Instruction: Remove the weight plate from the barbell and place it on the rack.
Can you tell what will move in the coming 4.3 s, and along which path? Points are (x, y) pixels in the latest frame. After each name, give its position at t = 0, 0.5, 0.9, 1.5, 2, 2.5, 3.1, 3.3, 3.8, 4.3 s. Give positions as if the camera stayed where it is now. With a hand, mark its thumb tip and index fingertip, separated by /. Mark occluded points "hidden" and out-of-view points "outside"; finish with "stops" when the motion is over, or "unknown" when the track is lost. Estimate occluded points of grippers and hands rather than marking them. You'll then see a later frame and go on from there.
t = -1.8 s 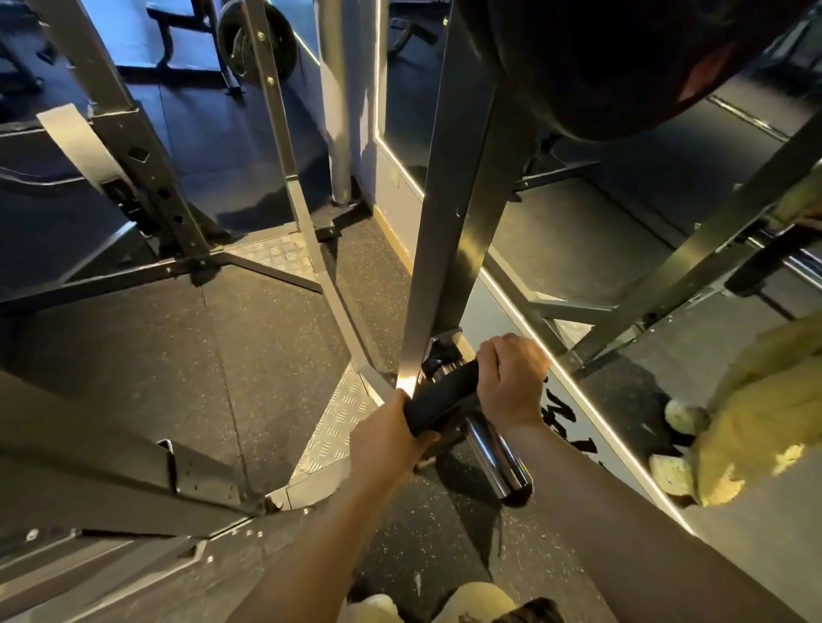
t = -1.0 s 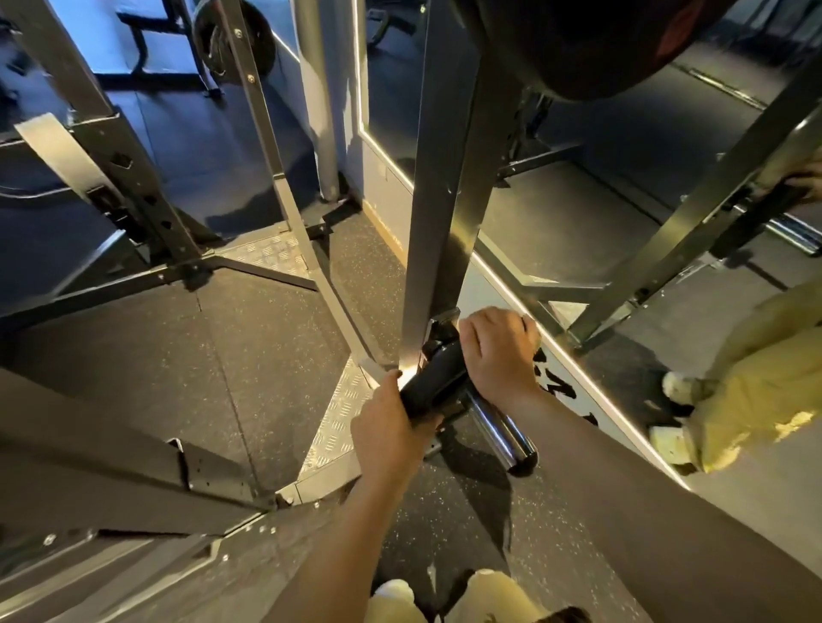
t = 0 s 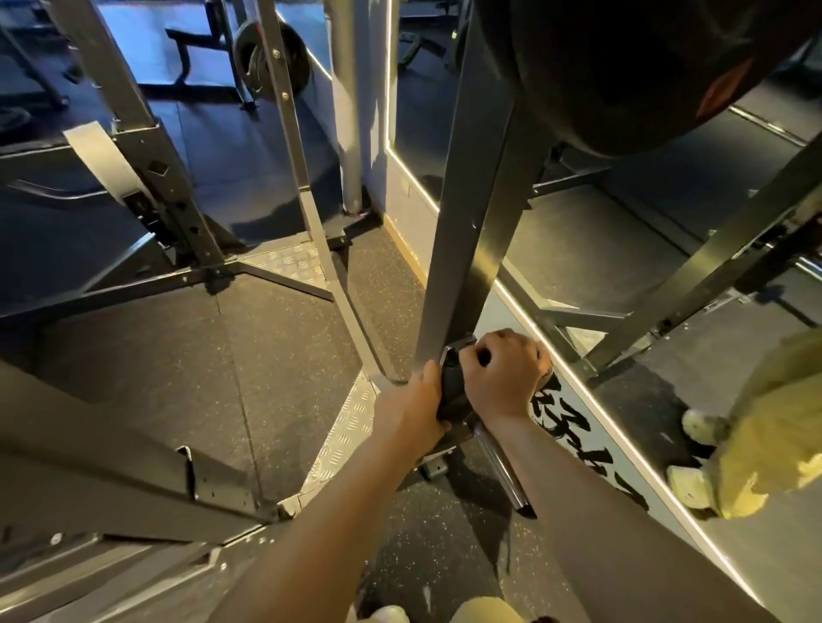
larger black weight plate: (462, 389) (484, 379) (460, 387) (451, 385) (470, 377) (460, 382) (471, 387) (466, 395) (473, 402) hidden
left hand: (449, 415)/(441, 376) (473, 397)/(472, 337) (427, 416)/(421, 386) (433, 433)/(405, 387) (434, 397)/(421, 368) (435, 414)/(415, 377) (421, 404)/(411, 368) (420, 450)/(392, 389) outside outside
right hand: (472, 341)/(471, 357) (493, 323)/(518, 324) (468, 342)/(499, 314) (433, 386)/(486, 323) (481, 349)/(543, 313) (444, 376)/(508, 332) (474, 360)/(524, 324) (467, 361)/(521, 325) (359, 484)/(372, 415) outside

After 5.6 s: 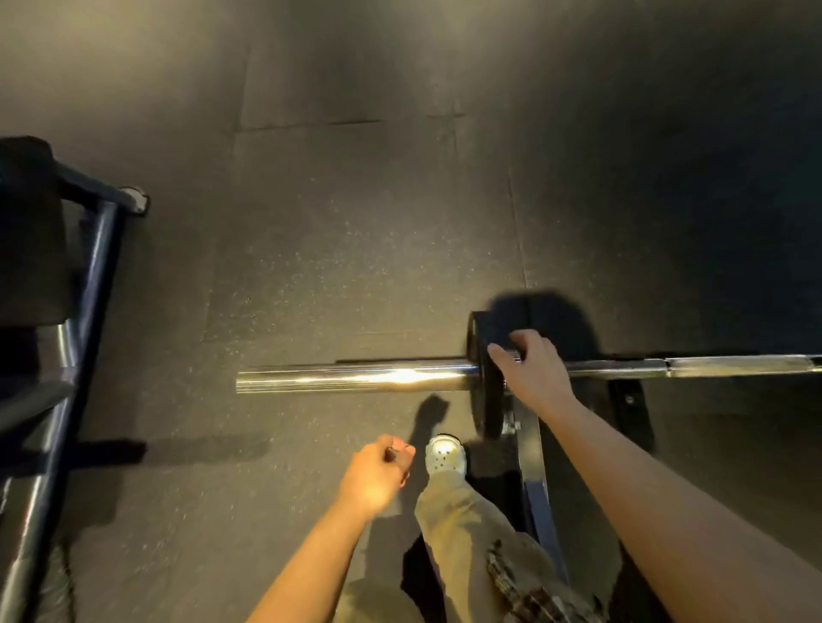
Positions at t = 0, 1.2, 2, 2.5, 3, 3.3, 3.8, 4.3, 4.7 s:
small black 2.5 kg weight plate: (485, 375) (479, 351) (457, 359) (439, 357) (409, 355) (395, 364) (347, 348) (344, 355) (305, 345)
left hand: (408, 450)/(407, 460) (478, 400)/(501, 421) (457, 399)/(474, 414) (449, 407)/(463, 423) (427, 424)/(432, 424) (418, 433)/(423, 437) (396, 403)/(394, 413) (384, 431)/(394, 439) (365, 409)/(372, 420)
right hand: (490, 347)/(510, 329) (467, 333)/(483, 307) (449, 352)/(464, 311) (430, 347)/(445, 317) (404, 353)/(425, 313) (397, 326)/(416, 311) (351, 352)/(375, 324) (360, 329)/(376, 316) (311, 349)/(342, 313)

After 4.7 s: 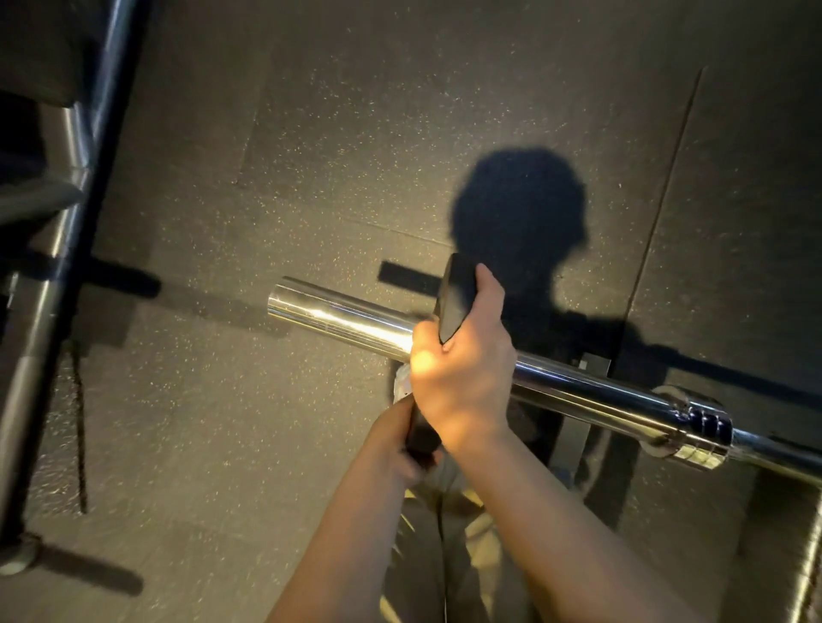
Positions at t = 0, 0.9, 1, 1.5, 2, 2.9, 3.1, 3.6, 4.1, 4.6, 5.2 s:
small black 2.5 kg weight plate: (443, 349) (369, 342) (370, 338) (336, 313) (296, 310) (231, 297) (130, 287) (580, 500) hidden hidden hidden
left hand: (444, 388)/(448, 402) (365, 400)/(371, 403) (365, 399)/(371, 404) (343, 355)/(347, 364) (296, 366)/(295, 369) (219, 352)/(212, 347) (177, 340)/(171, 337) (441, 320)/(540, 372) unknown
right hand: (416, 311)/(478, 254) (356, 259)/(393, 238) (352, 270)/(391, 239) (285, 304)/(355, 222) (263, 286)/(321, 216) (210, 267)/(265, 222) (116, 287)/(123, 193) unknown

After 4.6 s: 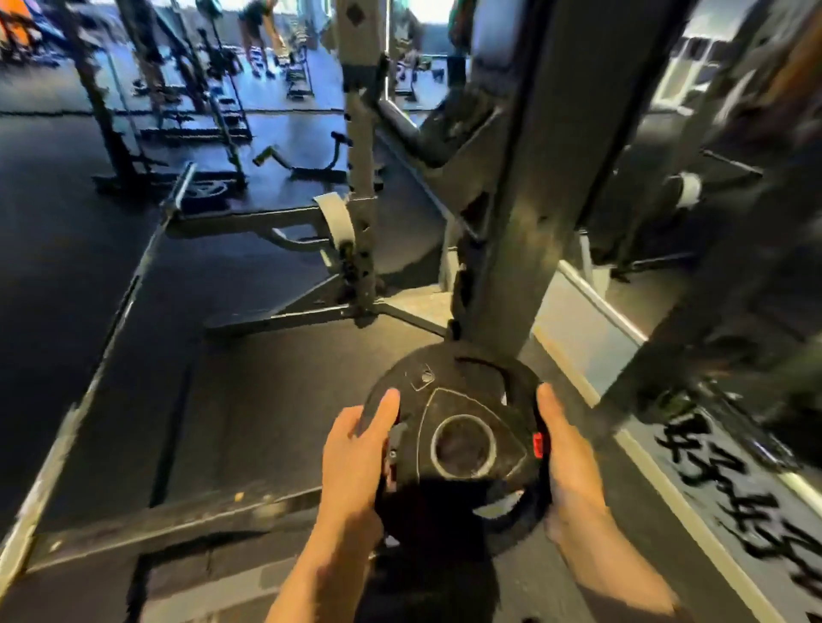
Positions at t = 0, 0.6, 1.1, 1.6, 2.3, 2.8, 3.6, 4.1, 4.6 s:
small black 2.5 kg weight plate: (460, 446) (708, 519) (730, 486) outside (802, 455) (797, 449) (788, 433) (793, 428) (757, 423)
left hand: (398, 395)/(401, 419) (680, 421)/(668, 440) (720, 413)/(700, 422) outside/(816, 451) (816, 414)/(794, 413) (813, 428)/(780, 419) (799, 430)/(772, 416) (807, 420)/(784, 415) (755, 446)/(738, 415)
right hand: (530, 382)/(502, 405) outside/(766, 520) outside/(777, 498) outside outside/(796, 471) outside/(793, 434) (784, 399)/(781, 413) (787, 397)/(777, 412) (753, 396)/(773, 407)

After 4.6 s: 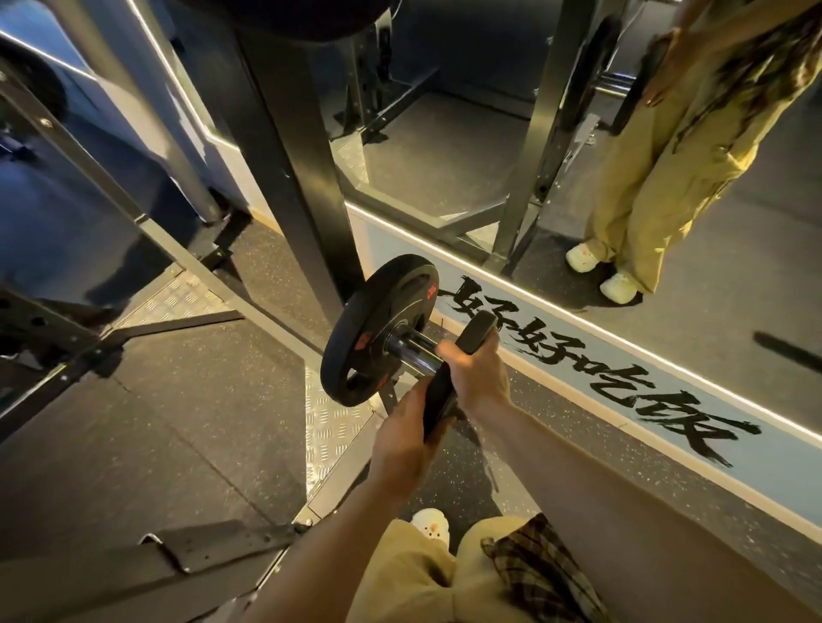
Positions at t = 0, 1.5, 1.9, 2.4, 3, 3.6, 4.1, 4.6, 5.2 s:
larger black weight plate: (380, 331) (392, 311) (394, 309) (391, 311) (390, 303) (389, 298) (387, 295) (387, 296) (389, 301)
small black 2.5 kg weight plate: (452, 372) (431, 370) (433, 370) (421, 363) (412, 359) (401, 352) (395, 341) (406, 316) (401, 335)
left hand: (453, 413)/(433, 372) (379, 331)/(352, 300) (378, 330)/(352, 299) (376, 330)/(351, 296) (381, 316)/(357, 299) (378, 310)/(359, 297) (377, 313)/(357, 297) (400, 346)/(358, 291) (392, 350)/(349, 294)
right hand: (437, 343)/(467, 332) (434, 315)/(448, 325) (432, 317)/(445, 327) (435, 304)/(439, 317) (423, 300)/(441, 315) (410, 290)/(420, 302) (414, 276)/(425, 298) (422, 298)/(408, 312) (427, 331)/(431, 340)

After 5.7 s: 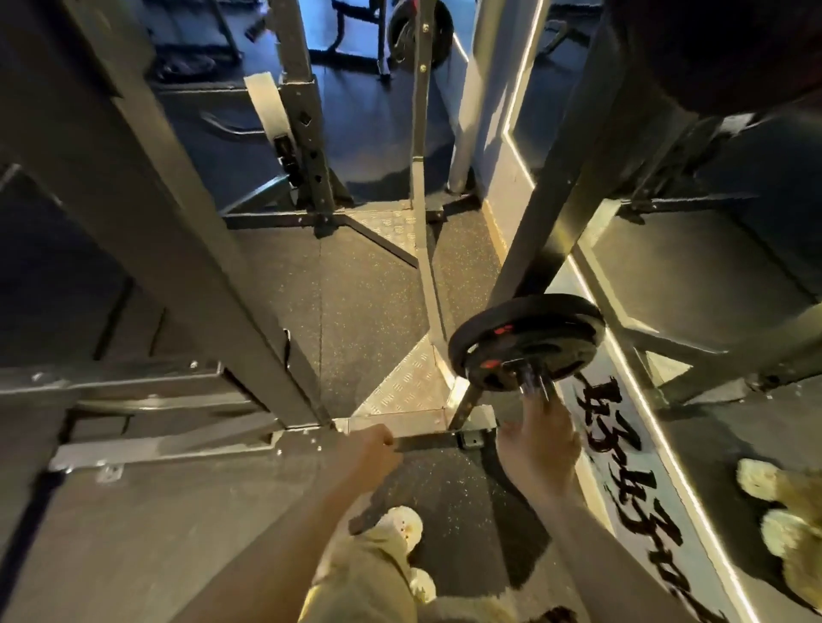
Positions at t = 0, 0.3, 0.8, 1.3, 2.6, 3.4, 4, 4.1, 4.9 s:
left hand: (396, 455)/(393, 447) (290, 563)/(297, 547) outside outside outside outside outside outside outside
right hand: (502, 429)/(525, 391) (387, 502)/(385, 514) (184, 542)/(168, 554) outside outside outside outside outside outside

